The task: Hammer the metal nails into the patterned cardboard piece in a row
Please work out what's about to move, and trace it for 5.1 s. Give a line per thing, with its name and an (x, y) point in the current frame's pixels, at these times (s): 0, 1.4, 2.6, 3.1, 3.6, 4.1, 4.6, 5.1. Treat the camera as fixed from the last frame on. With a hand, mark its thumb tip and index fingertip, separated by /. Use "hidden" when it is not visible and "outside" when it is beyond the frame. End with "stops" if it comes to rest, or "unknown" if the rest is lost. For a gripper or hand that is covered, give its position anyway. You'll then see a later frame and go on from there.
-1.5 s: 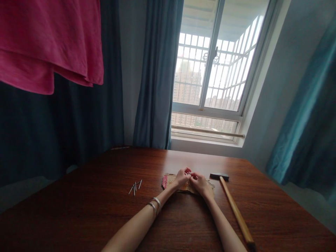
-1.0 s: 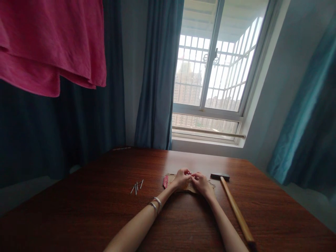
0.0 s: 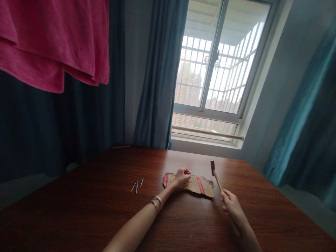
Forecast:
wooden-handled hammer: hidden (207, 188) (210, 188) (226, 191) (225, 193) (228, 194) (228, 193) (230, 195)
left hand: (189, 176)/(190, 174) (190, 176)/(190, 175) (189, 175)/(191, 173) (185, 170)/(188, 167) (183, 173)/(187, 167) stops

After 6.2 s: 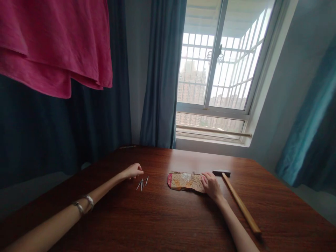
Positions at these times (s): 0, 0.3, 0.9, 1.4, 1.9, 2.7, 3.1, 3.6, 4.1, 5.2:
metal nail: (139, 185) (137, 185) (146, 173) (186, 179) (196, 172) (195, 173) stops
left hand: (142, 173)/(142, 172) (138, 183)/(137, 181) (149, 172)/(148, 174) (185, 182)/(185, 184) (185, 169)/(186, 165) (192, 171)/(194, 166) (194, 174)/(196, 169) (197, 174)/(196, 173) stops
right hand: (203, 178)/(201, 174) (203, 178)/(201, 176) (205, 177)/(202, 174) (188, 180)/(186, 180) (197, 172)/(194, 172) (197, 174)/(193, 174) (196, 175)/(193, 175) (198, 176)/(195, 179) (197, 176)/(194, 178) (229, 193)/(230, 196)

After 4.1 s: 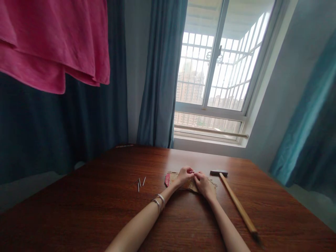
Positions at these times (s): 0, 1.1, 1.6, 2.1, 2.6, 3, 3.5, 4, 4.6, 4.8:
wooden-handled hammer: (233, 195) (228, 193) (216, 189) (211, 190) (212, 189) (210, 191) (219, 190) (226, 197) (222, 192) (216, 189)
left hand: (194, 174)/(194, 173) (193, 174)/(194, 173) (193, 174)/(194, 174) (192, 174)/(194, 174) (193, 175)/(194, 174) (193, 175)/(194, 175) (192, 174)/(194, 168) (183, 170)/(188, 166) (187, 176)/(188, 174) (187, 176)/(188, 175)
right hand: (195, 176)/(192, 178) (227, 193)/(228, 196) (219, 191)/(215, 182) (214, 192)/(210, 182) (214, 192)/(211, 181) (213, 193)/(210, 182) (217, 192)/(218, 181) (223, 196)/(225, 188) (219, 192)/(222, 185) (216, 190)/(216, 183)

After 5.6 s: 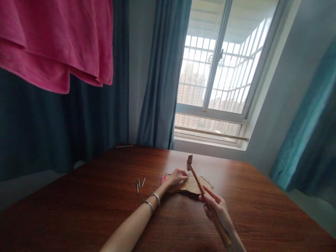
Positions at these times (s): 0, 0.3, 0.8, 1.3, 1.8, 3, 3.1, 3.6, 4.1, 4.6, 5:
wooden-handled hammer: (203, 192) (201, 192) (201, 195) (202, 194) (203, 192) (206, 192) (205, 193) (205, 192) (203, 194) (221, 194) (226, 195)
left hand: (187, 178)/(188, 177) (187, 178)/(188, 177) (187, 178)/(188, 177) (188, 178)/(188, 177) (188, 178)/(188, 177) (190, 178)/(190, 178) (189, 178)/(190, 178) (189, 178)/(189, 179) (190, 178)/(190, 179) (184, 182)/(187, 172) (181, 194)/(184, 176)
right hand: (206, 195)/(202, 186) (205, 196)/(201, 186) (204, 197)/(201, 188) (205, 197)/(201, 187) (206, 196)/(203, 186) (208, 195)/(206, 187) (208, 195)/(205, 187) (208, 196)/(205, 187) (207, 197)/(203, 188) (218, 194)/(220, 186) (226, 196)/(225, 189)

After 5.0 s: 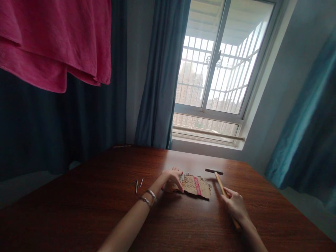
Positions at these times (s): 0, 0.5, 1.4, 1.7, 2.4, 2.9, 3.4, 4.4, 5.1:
metal nail: hidden hidden hidden hidden hidden (136, 184) (139, 177) (194, 172) (190, 172)
left hand: (180, 193)/(183, 176) (182, 194)/(184, 178) (183, 193)/(186, 177) (183, 194)/(186, 177) (173, 166)/(174, 163) (133, 183)/(130, 184) (139, 178)/(139, 179) (183, 169)/(185, 165) (186, 174)/(189, 165)
right hand: (224, 195)/(222, 188) (224, 195)/(221, 189) (221, 195)/(223, 197) (214, 186)/(215, 184) (202, 183)/(200, 181) (201, 184)/(198, 184) (202, 183)/(199, 181) (196, 172)/(193, 170) (192, 172)/(190, 171)

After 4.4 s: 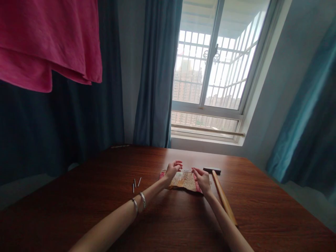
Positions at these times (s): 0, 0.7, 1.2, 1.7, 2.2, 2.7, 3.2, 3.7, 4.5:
wooden-handled hammer: (222, 193) (222, 193) (222, 193) (222, 193) (221, 193) (218, 190) (204, 187) (202, 187) (202, 189)
left hand: (181, 168)/(183, 163) (184, 172)/(187, 163) (189, 174)/(189, 169) (189, 173)/(189, 173) stops
right hand: (194, 170)/(191, 168) (190, 170)/(188, 169) (190, 174)/(187, 172) (190, 175)/(187, 175) (221, 190)/(224, 184) (217, 188)/(216, 184) (204, 188)/(202, 182) stops

